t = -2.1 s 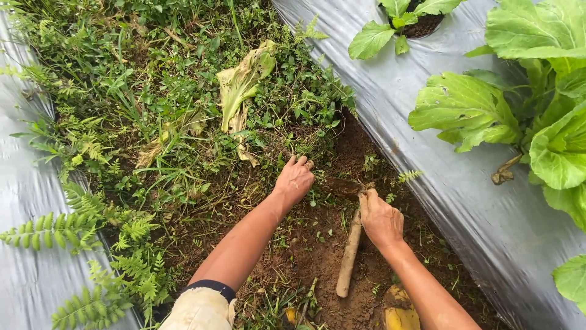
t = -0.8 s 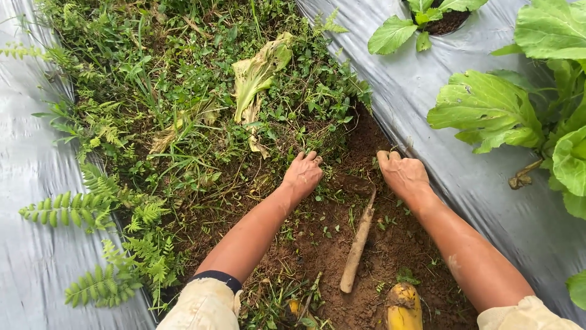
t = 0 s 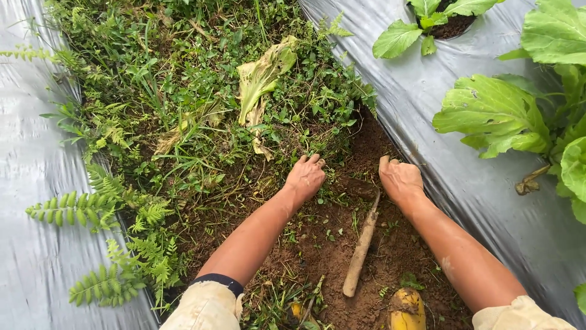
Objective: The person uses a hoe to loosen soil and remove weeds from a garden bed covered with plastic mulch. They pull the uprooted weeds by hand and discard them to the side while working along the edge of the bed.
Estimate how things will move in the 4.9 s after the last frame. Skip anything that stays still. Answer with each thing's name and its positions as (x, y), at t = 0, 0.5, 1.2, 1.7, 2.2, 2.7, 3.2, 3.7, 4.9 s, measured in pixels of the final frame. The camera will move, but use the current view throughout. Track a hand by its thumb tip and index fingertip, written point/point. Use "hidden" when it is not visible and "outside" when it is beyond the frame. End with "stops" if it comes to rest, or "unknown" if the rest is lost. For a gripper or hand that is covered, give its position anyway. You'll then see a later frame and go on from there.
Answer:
small hoe with wooden handle: (367, 231) (367, 231) (366, 232) (387, 191) (380, 204) (383, 211) (364, 236) (382, 201) (361, 214)
clump of green weeds: (323, 148) (323, 148) (323, 148) (323, 148) (323, 148) (323, 148) (334, 175) (329, 170) (303, 165)
left hand: (313, 180)/(316, 182) (313, 179)/(316, 180) (303, 179)/(313, 181) (301, 183)/(305, 188) (309, 190)/(314, 190) (320, 198)/(327, 197) (332, 216)/(361, 210) (321, 209)/(318, 210) (285, 190)/(297, 192)
right hand: (394, 174)/(390, 162) (373, 184)/(375, 192) (350, 250)/(369, 254) (372, 224)/(380, 226) (361, 229)/(367, 234) (364, 232)/(365, 238) (341, 258)/(343, 266) (365, 227)/(372, 229) (346, 238)/(350, 241)

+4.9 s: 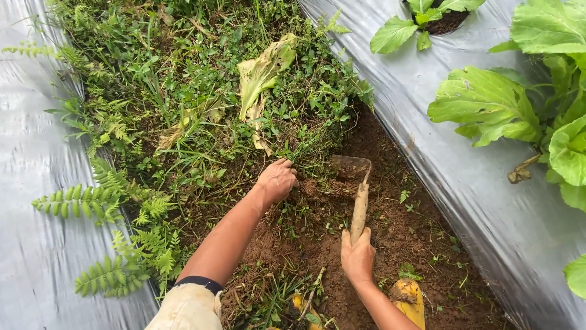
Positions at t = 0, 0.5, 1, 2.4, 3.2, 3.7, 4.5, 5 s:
small hoe with wooden handle: (361, 204) (367, 195) (380, 178) (344, 201) (370, 179) (353, 189) (345, 225) (378, 194)
clump of green weeds: (304, 156) (304, 157) (306, 155) (301, 175) (296, 177) (292, 175) (300, 187) (306, 192)
left hand: (286, 183)/(298, 185) (289, 189)/(289, 186) (290, 189)/(291, 186) (280, 200)/(300, 196) (287, 207)/(305, 196) (287, 205)/(305, 196) (293, 205)/(323, 199) (301, 208)/(323, 199)
right hand: (346, 228)/(351, 232) (351, 220)/(356, 221) (362, 204)/(366, 205) (333, 231)/(341, 230) (348, 209)/(353, 212) (345, 216)/(348, 219) (330, 257)/(340, 252) (357, 230)/(362, 231)

